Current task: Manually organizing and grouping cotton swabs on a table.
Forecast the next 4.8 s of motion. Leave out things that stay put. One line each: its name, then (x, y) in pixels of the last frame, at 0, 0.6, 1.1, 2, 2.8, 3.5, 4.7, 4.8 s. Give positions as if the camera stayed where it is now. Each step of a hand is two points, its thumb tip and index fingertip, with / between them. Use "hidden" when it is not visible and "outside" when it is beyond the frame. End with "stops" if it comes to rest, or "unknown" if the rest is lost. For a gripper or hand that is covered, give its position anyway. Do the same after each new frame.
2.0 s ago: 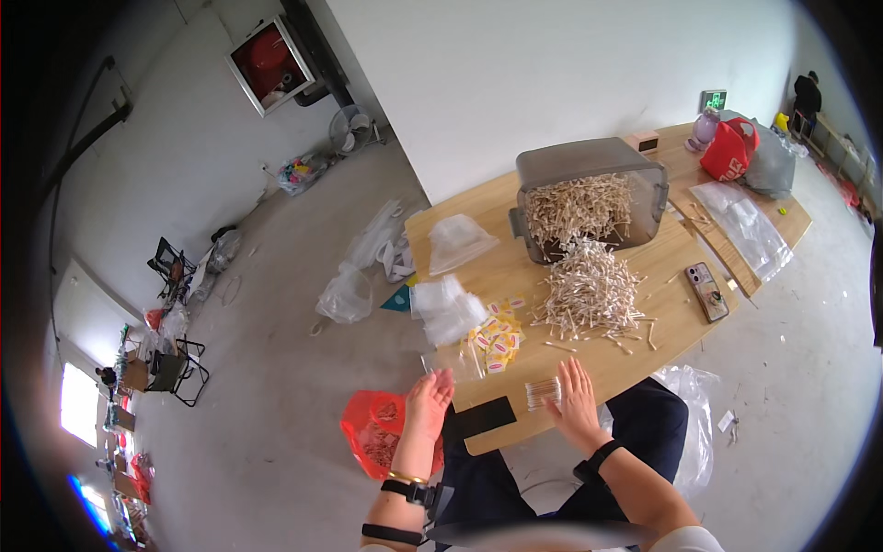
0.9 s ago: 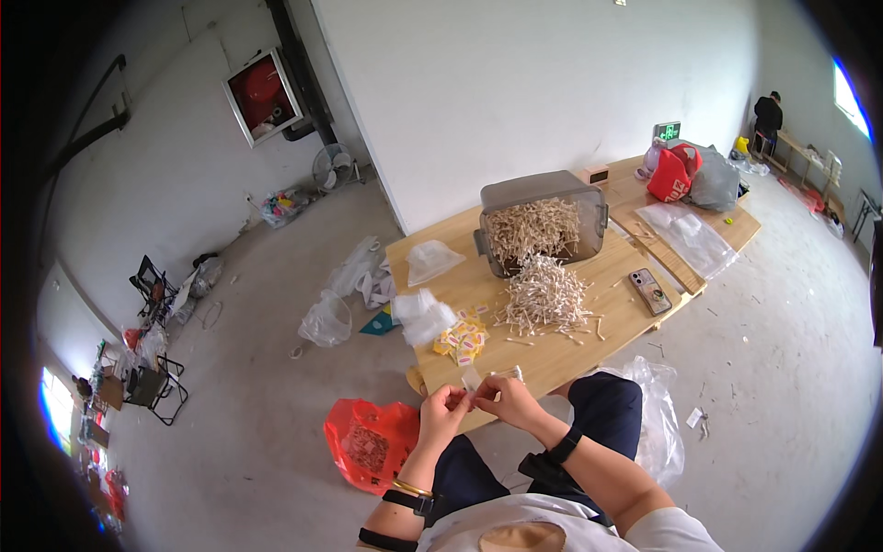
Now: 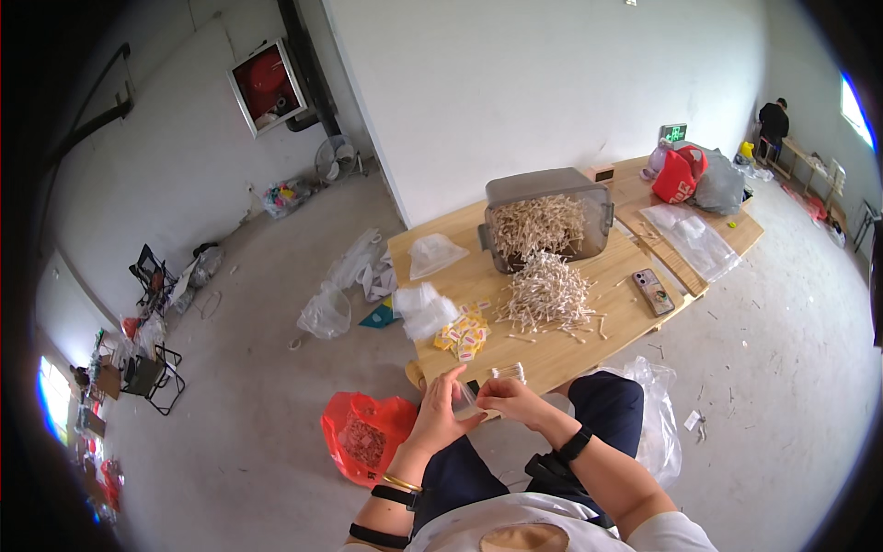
small clear plastic bag: (465, 402) (439, 418) (411, 423) (440, 407) (430, 408) (430, 408) (448, 403) (449, 403)
bunch of aligned cotton swabs: (508, 374) (508, 374) (508, 374) (508, 374) (508, 376) (509, 382) (469, 396) (467, 398)
left hand: (484, 417)/(462, 365) (457, 429)/(437, 400) (421, 436)/(411, 409) (447, 427)/(434, 394) (513, 399)/(495, 372) (519, 400)/(502, 373) (448, 410)/(437, 411) (448, 410)/(439, 412)
right hand: (475, 403)/(475, 404) (456, 421)/(458, 420) (489, 414)/(490, 418) (492, 419)/(491, 423) (516, 403)/(523, 364) unknown

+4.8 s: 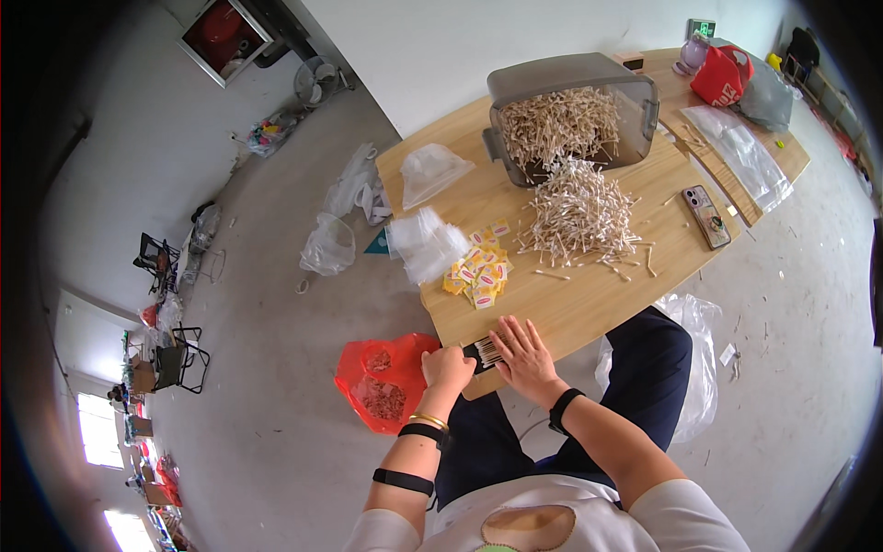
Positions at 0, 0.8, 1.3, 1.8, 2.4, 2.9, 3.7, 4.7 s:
small clear plastic bag: (468, 356) (449, 373) stops
bunch of aligned cotton swabs: (488, 352) (464, 364) (465, 364) (464, 364) stops
small bunch of cotton swabs: hidden hidden hidden hidden hidden hidden (577, 252) (546, 294)
left hand: (468, 360)/(458, 362) (431, 355)/(441, 368) (457, 353)/(455, 370) (454, 356)/(458, 363) (458, 368)/(462, 365) (445, 356)/(458, 363) (510, 372)/(494, 347) (529, 364)/(524, 332)
right hand: (497, 364)/(493, 331) (475, 383)/(478, 337) stops

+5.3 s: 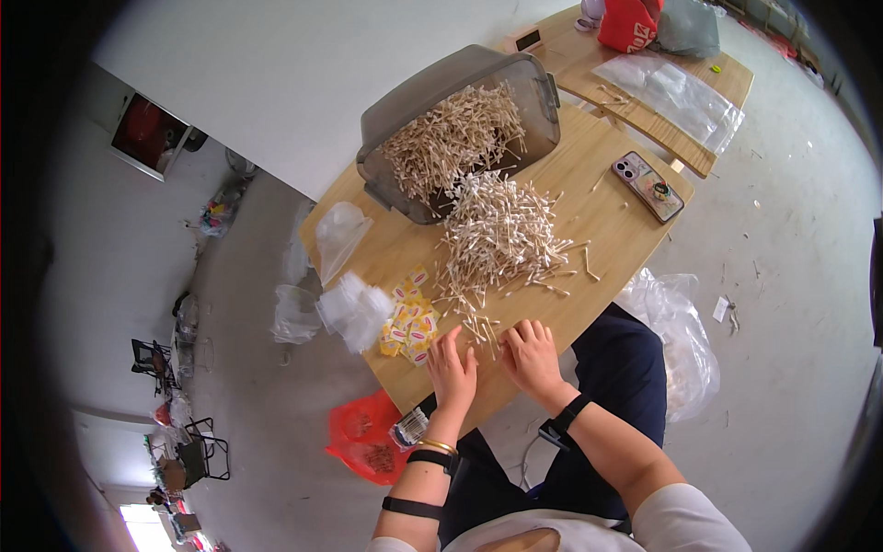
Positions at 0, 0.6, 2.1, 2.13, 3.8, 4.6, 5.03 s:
left hand: (472, 353)/(457, 329) (460, 352)/(459, 344) (472, 360)/(470, 357) (471, 362)/(468, 359) (464, 377)/(460, 374) (472, 362)/(470, 357) (469, 337)/(472, 327)

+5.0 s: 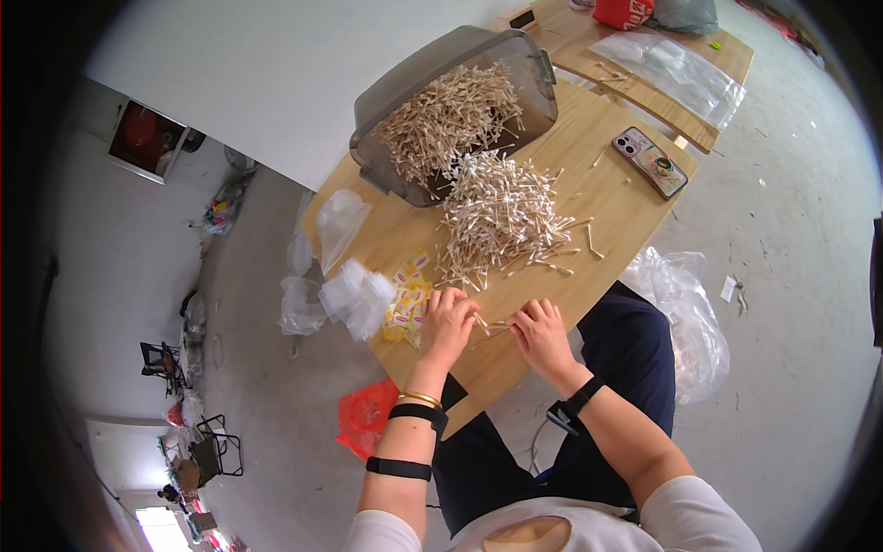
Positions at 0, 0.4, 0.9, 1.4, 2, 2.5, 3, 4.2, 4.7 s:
small bunch of cotton swabs: (491, 326) (486, 324) (491, 331) (488, 331) (475, 341) (482, 340) (490, 340) stops
single cotton swab: hidden hidden hidden hidden hidden (424, 355) (447, 388) hidden hidden
left hand: (472, 319)/(475, 309) (462, 326)/(459, 323) (479, 331)/(478, 328) (491, 356)/(462, 325) (457, 347)/(452, 339) (423, 364)/(422, 358) (449, 399)/(451, 390) (361, 437)/(353, 443) (514, 375)/(485, 343)
right hand: (515, 326)/(514, 323) (515, 326)/(514, 322) (511, 330)/(510, 326) (505, 329)/(504, 320) (495, 337)/(496, 328) (477, 352)/(476, 341) (465, 373)/(462, 365) (475, 358)/(475, 353) (533, 322)/(521, 305)

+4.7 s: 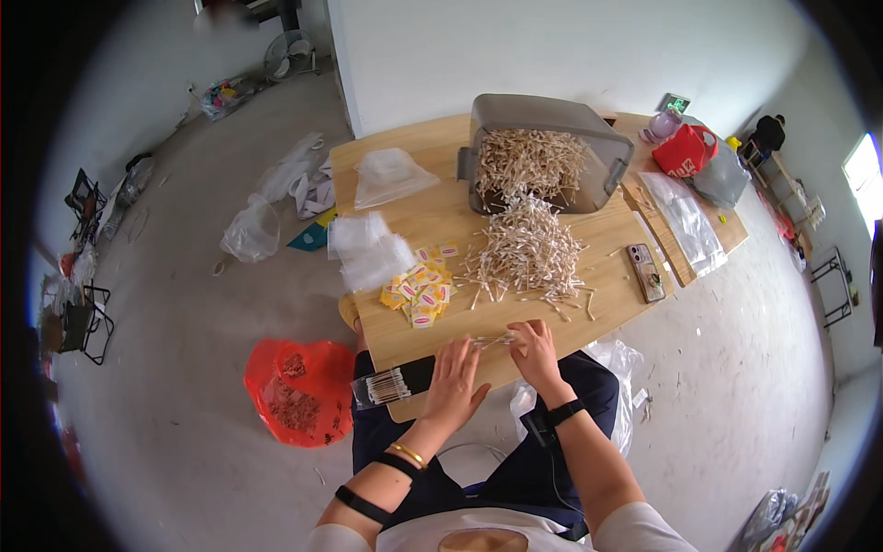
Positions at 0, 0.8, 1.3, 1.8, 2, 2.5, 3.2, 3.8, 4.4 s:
left hand: (485, 385)/(476, 347) (492, 381)/(483, 340) (493, 385)/(481, 341) (498, 383)/(481, 338) (499, 386)/(482, 341) (486, 387)/(472, 340) (479, 378)/(457, 334) (501, 377)/(466, 340) unknown
right hand: (514, 347)/(513, 329) (508, 352)/(509, 344) (514, 347)/(508, 334) (520, 351)/(514, 335) (522, 350)/(516, 336) (524, 351)/(520, 334) (501, 359)/(506, 330) (482, 373)/(499, 331) unknown

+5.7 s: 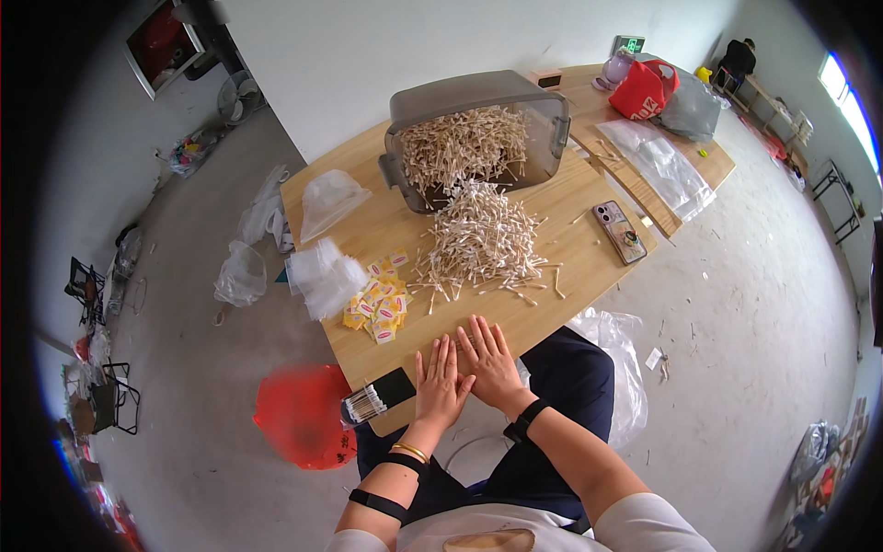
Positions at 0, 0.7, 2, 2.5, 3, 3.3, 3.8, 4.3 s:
single cotton swab: hidden hidden hidden hidden hidden (494, 331) (385, 406) (284, 423)
right hand: (457, 371)/(461, 329) (470, 370)/(468, 325) (517, 294)/(516, 286) (485, 321)/(485, 316) (466, 337)/(467, 333) (480, 337)/(486, 332) (459, 375)/(453, 380) (482, 357)/(478, 358)

